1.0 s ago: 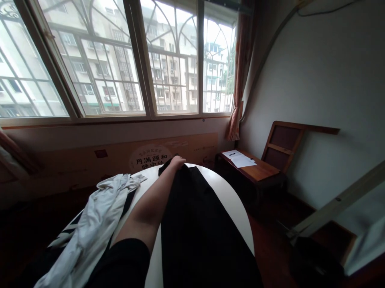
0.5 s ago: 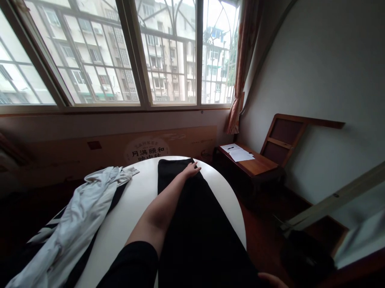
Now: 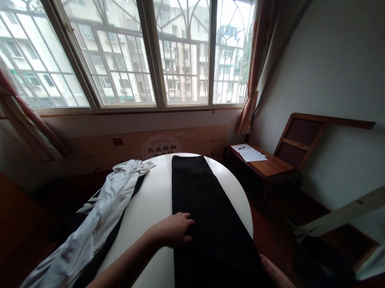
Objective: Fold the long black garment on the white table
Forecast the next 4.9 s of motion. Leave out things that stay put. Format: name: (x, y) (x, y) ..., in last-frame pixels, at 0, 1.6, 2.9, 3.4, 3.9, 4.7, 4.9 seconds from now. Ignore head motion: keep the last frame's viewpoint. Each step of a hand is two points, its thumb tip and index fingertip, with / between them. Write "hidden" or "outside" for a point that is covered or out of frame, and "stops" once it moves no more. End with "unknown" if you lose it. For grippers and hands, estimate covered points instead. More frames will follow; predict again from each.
long black garment: (209, 218) hidden (186, 254) (181, 280) (181, 276) (191, 210) (192, 209)

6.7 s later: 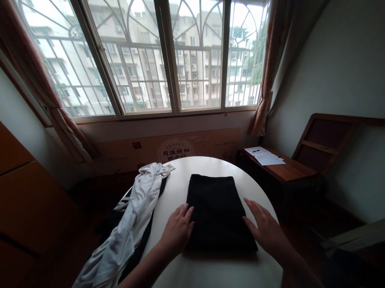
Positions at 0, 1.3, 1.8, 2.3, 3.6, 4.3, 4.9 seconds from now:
long black garment: (217, 212) (217, 212) (217, 212) (214, 209) (228, 174) (227, 174) (228, 179)
left hand: (193, 223)/(195, 207) (207, 186)/(205, 179) (191, 193)/(190, 185) (198, 191)/(195, 177) (212, 166)/(208, 156) (221, 197)/(223, 197) (192, 209)/(192, 199)
right hand: (243, 217)/(241, 200) (222, 240)/(210, 211) (247, 244)/(229, 214) (229, 204)/(230, 185) (243, 172)/(241, 160) (253, 180)/(248, 170) (201, 190)/(202, 179)

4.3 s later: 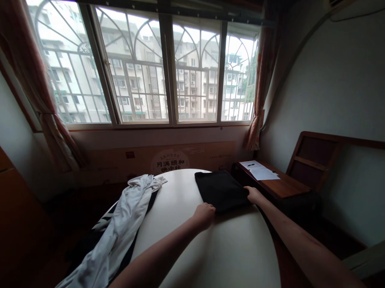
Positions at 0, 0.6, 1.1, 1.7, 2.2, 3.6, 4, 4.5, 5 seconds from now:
left hand: (214, 216)/(217, 217) (182, 231)/(184, 218) (173, 225)/(175, 214) (168, 229)/(172, 224) (166, 232)/(170, 232) (172, 229)/(178, 219) (171, 225)/(173, 213) (167, 219)/(170, 211) (167, 219)/(170, 211)
right hand: (249, 197)/(243, 187) (193, 208)/(195, 195) (188, 222)/(190, 208) (191, 227)/(191, 209) (192, 226)/(189, 211) (192, 229)/(192, 206) (191, 227)/(195, 204) (193, 220)/(200, 201) (193, 217)/(201, 202)

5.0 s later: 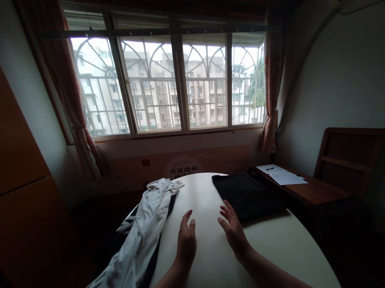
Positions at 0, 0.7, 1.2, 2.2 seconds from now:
left hand: (190, 219)/(191, 211) (196, 224)/(192, 212) (197, 230)/(194, 213) (194, 229)/(192, 213)

